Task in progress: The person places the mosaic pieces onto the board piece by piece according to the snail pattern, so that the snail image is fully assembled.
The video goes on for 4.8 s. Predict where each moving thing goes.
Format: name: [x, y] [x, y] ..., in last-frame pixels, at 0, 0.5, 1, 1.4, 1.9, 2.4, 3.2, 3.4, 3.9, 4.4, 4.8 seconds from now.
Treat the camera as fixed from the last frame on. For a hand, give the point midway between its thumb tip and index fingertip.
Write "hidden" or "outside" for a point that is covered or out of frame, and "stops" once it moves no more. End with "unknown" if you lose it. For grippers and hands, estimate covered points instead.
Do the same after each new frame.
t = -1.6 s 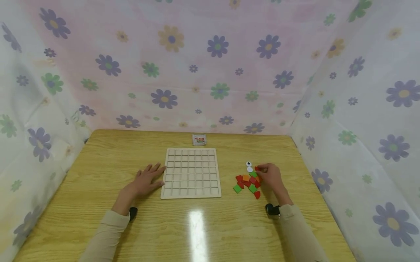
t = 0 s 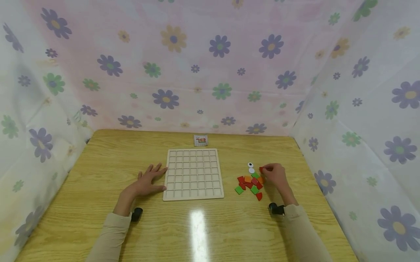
red quarter-circle mosaic piece: [261, 170] [255, 167] [238, 170] [224, 169] [211, 166] [207, 165] stops
right hand: [267, 170] [260, 167] [244, 170] [229, 170] [215, 166] [211, 164] [211, 164] [211, 165] [211, 164] [227, 167] [251, 173]

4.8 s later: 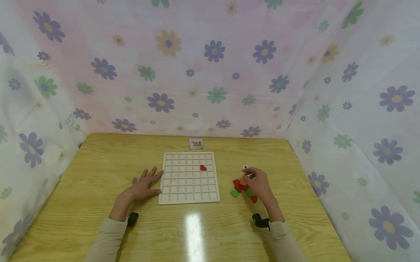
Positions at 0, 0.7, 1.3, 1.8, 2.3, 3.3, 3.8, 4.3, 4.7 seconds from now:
red quarter-circle mosaic piece: [250, 184] [249, 184] [248, 183] [247, 182] [247, 181] [223, 179] [213, 177] [205, 173] [205, 174]
right hand: [246, 175] [254, 187] [251, 185] [249, 183] [251, 180] [229, 179] [217, 176] [211, 171] [210, 172]

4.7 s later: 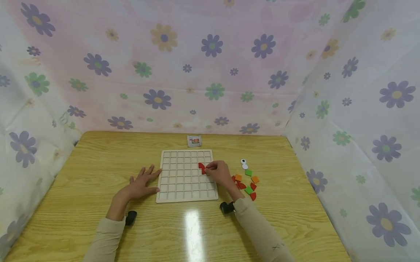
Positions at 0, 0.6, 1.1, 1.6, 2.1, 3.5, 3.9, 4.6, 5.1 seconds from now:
right hand: [209, 170] [208, 171] [207, 171] [208, 171] [208, 170] [259, 179] [260, 180] stops

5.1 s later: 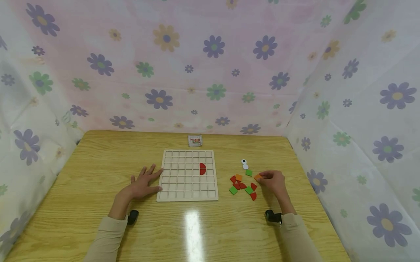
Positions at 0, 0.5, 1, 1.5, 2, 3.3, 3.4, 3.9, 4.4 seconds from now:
orange square mosaic piece: [258, 177] [258, 177] [240, 171] [214, 172] [202, 165] [196, 166] stops
right hand: [263, 178] [262, 177] [244, 172] [219, 171] [206, 164] [201, 164] [202, 163] [226, 167] [243, 177]

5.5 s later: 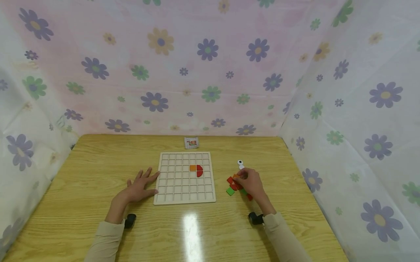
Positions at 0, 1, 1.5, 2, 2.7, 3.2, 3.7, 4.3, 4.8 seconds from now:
orange square mosaic piece: [235, 177] [200, 173] [194, 173] stops
right hand: [239, 178] [204, 172] [198, 172] [197, 173] [200, 169] [222, 175] [234, 178] stops

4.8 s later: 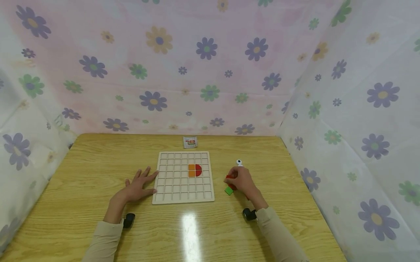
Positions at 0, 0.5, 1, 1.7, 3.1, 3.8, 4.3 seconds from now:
red quarter-circle mosaic piece: [228, 178] [224, 177] [211, 181] [194, 168] [184, 168] stops
right hand: [230, 179] [226, 177] [214, 180] [198, 168] [187, 166] [196, 160] [235, 171]

